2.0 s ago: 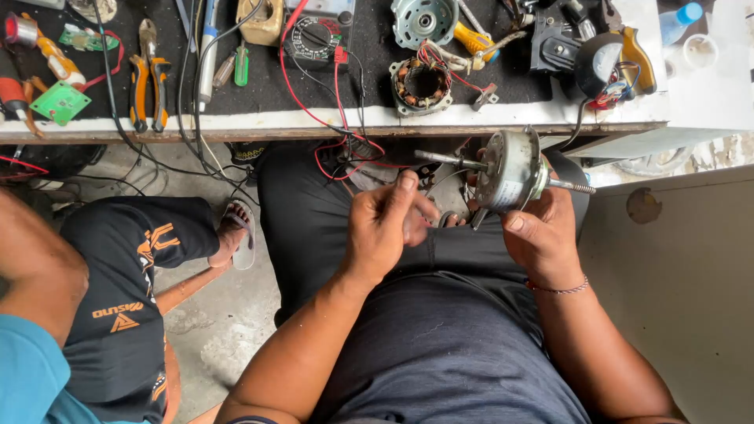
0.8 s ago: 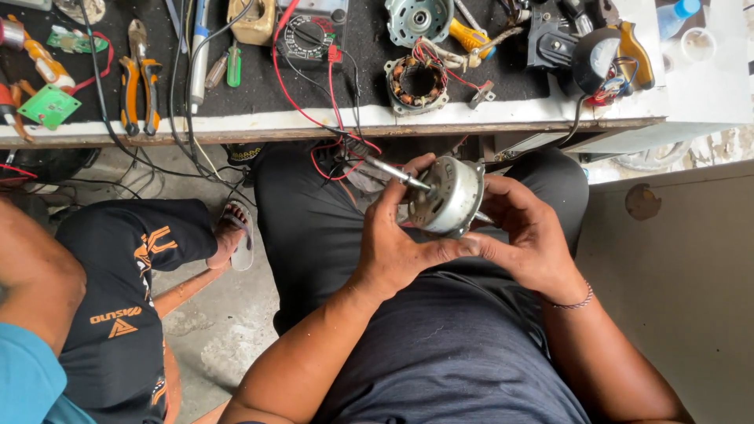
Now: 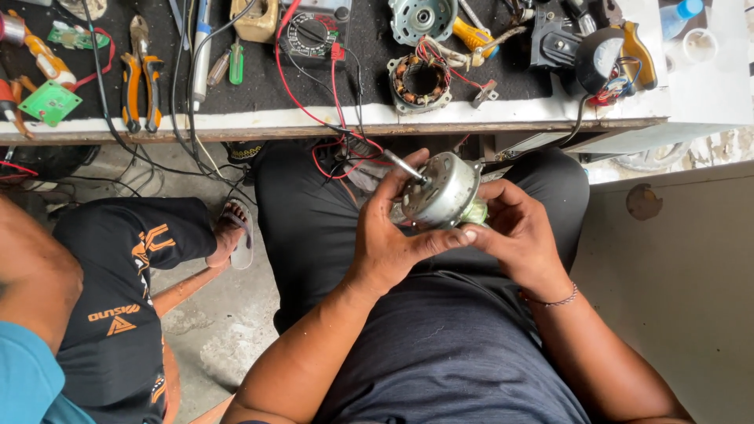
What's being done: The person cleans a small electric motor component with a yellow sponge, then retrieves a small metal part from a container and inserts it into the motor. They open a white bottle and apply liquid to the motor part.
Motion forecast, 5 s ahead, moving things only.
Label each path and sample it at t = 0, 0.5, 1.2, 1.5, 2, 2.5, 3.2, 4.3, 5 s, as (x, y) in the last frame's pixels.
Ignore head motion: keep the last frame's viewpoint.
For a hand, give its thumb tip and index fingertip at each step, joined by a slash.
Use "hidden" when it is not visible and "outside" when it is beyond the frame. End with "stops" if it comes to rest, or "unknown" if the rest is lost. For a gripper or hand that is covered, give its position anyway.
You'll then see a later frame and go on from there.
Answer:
motor rotor with metal end housing: (444, 192) (435, 184) (443, 187) (447, 188) (450, 198) (455, 200) (449, 191) (426, 68) (392, 48)
left hand: (470, 245)/(428, 154) (439, 199)/(413, 152) (427, 174)/(454, 194) (425, 173)/(460, 193) (412, 174)/(474, 206) (424, 179)/(463, 205) (407, 169)/(467, 200) (379, 112)/(391, 84) (386, 97)/(370, 21)
right hand: (463, 231)/(469, 198) (453, 223)/(486, 163) (463, 226)/(488, 167) (489, 212)/(508, 159) (568, 161)/(560, 174) (454, 256)/(469, 159) (438, 218)/(457, 164) (421, 132)/(478, 42) (369, 103)/(441, 3)

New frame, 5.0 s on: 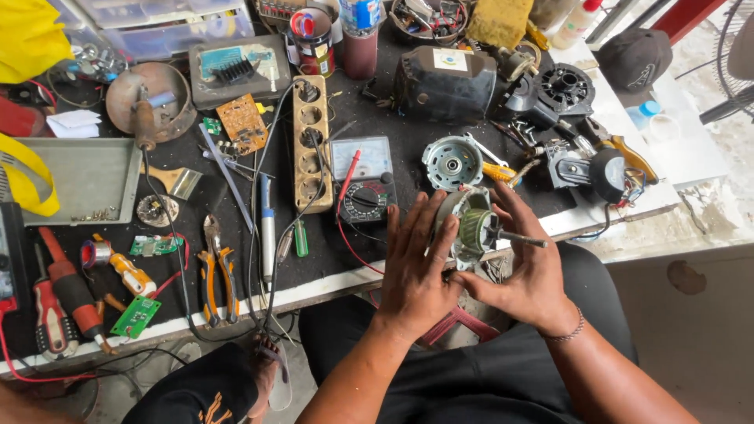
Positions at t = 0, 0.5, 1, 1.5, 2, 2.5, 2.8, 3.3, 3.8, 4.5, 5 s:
motor rotor with metal end housing: (469, 227) (461, 223) (447, 220) (431, 220) (428, 218) (431, 218) (475, 235) (522, 267) (533, 264) (539, 265) (552, 273)
yellow sponge: (500, 20) (500, 20) (500, 20) (500, 20) outside (559, 84) (626, 185) (599, 303) (594, 317) (578, 315) (586, 331)
left hand: (463, 259)/(457, 220) (471, 286)/(433, 211) (461, 234)/(414, 195) (461, 237)/(397, 213) (459, 240)/(394, 215) (453, 237)/(401, 214) (466, 243)/(469, 221) (518, 266)/(554, 250) (513, 269)/(569, 245) (524, 265)/(575, 248) (560, 284)/(599, 280)
right hand: (460, 276)/(500, 186) (448, 268)/(488, 175) (458, 281)/(469, 175) (506, 37)/(517, 14) outside unknown

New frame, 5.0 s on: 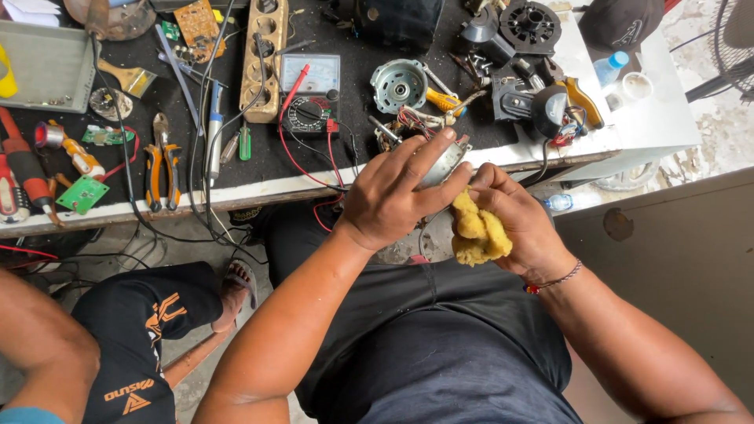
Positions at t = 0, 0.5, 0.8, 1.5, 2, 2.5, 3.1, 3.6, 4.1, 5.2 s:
motor rotor with metal end housing: (442, 163) (448, 163) (450, 167) (450, 161) (422, 163) (438, 167) (448, 176) (434, 182) (446, 195) (441, 216)
yellow sponge: (477, 230) (470, 218) (469, 215) (474, 222) (501, 214) (510, 202) (483, 224) (508, 227) (504, 218) (516, 216)
left hand: (452, 177)/(478, 167) (450, 165)/(460, 164) (455, 167)/(461, 169) (446, 164)/(458, 167) (429, 165)/(442, 160) (433, 168)/(458, 165) (451, 175)/(469, 171) (441, 202)/(446, 157) (459, 215)/(461, 168) (454, 234)/(455, 190)
right hand: (468, 196)/(471, 192) (458, 203)/(468, 201) (457, 210)/(471, 211) (463, 200)/(470, 197) (513, 190)/(507, 185) (504, 191)/(510, 175) (471, 195)/(474, 200) (479, 209)/(488, 204) (469, 195)/(475, 182) (500, 192)/(499, 184)

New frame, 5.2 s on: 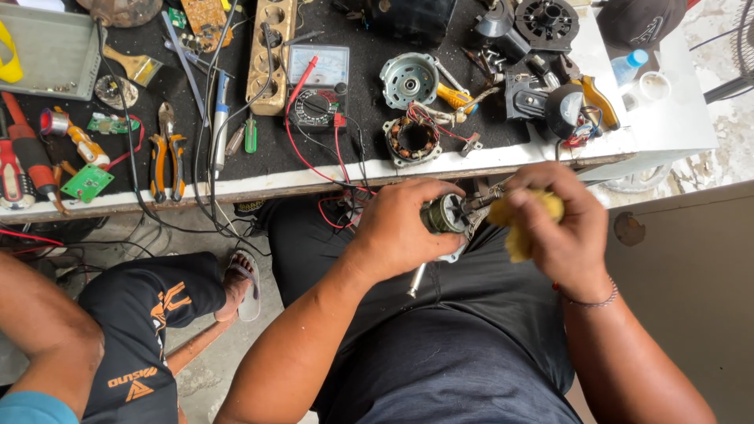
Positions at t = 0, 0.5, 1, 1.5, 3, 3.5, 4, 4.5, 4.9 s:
motor rotor with metal end housing: (447, 216) (438, 219) (369, 149) (380, 127) (369, 97) (368, 94) stops
yellow sponge: (524, 219) (497, 228) (541, 181) (564, 145) outside outside stops
left hand: (459, 235)/(462, 190) (455, 235)/(453, 196) (376, 168)/(379, 126) (373, 149)/(398, 118) (383, 122)/(382, 75) (384, 112)/(378, 75) stops
right hand: (509, 194)/(508, 185) (465, 230)/(469, 195) (579, 163)/(544, 144) (607, 132)/(586, 110) outside outside outside outside outside

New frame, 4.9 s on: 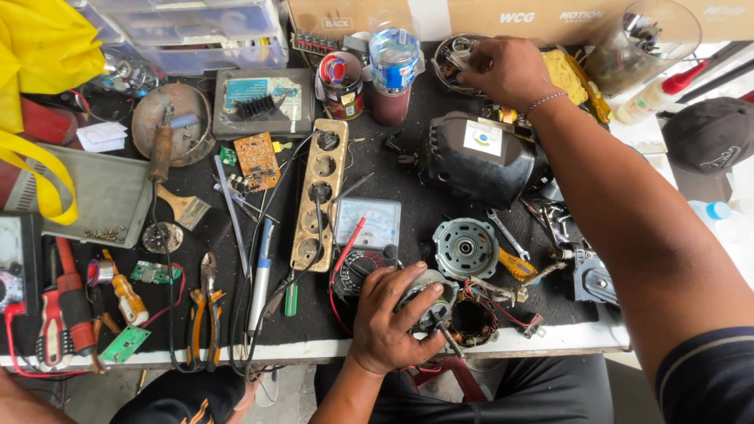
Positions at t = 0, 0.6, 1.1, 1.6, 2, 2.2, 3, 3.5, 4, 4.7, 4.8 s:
yellow sponge: (564, 75) (564, 75) (564, 75) (564, 75) (564, 75) (564, 75) (564, 75) (564, 75) (530, 83) (536, 62) (557, 33)
right hand: (461, 77)/(474, 70) (386, 85)/(406, 13) (381, 93)/(407, 21) (385, 102)/(416, 44) (373, 101)/(401, 51) (368, 109)/(392, 44) (376, 110)/(409, 31) (535, 44)/(562, 30) (527, 98)/(546, 75) (540, 93)/(551, 55) (553, 65)/(568, 31)

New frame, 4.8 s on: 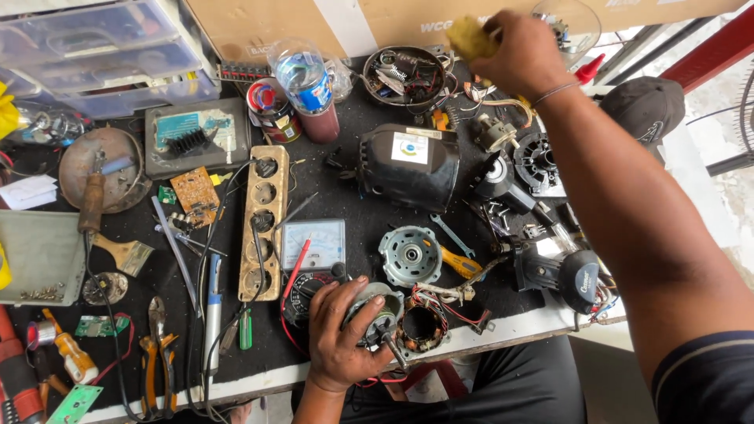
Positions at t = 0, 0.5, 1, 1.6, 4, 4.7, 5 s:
yellow sponge: (470, 38) (454, 2) (393, 31) (372, 51) (376, 103) stops
black plastic motor cover with white sticker: (408, 166) (408, 166) (408, 166) (408, 166) (643, 141) (498, 132) (416, 142)
right hand: (472, 68)/(482, 35) (473, 27)/outside (427, 45)/(409, 12) (403, 67)/(384, 56) (671, 175)/(679, 155) (508, 200)/(539, 112) (418, 201)/(438, 125)

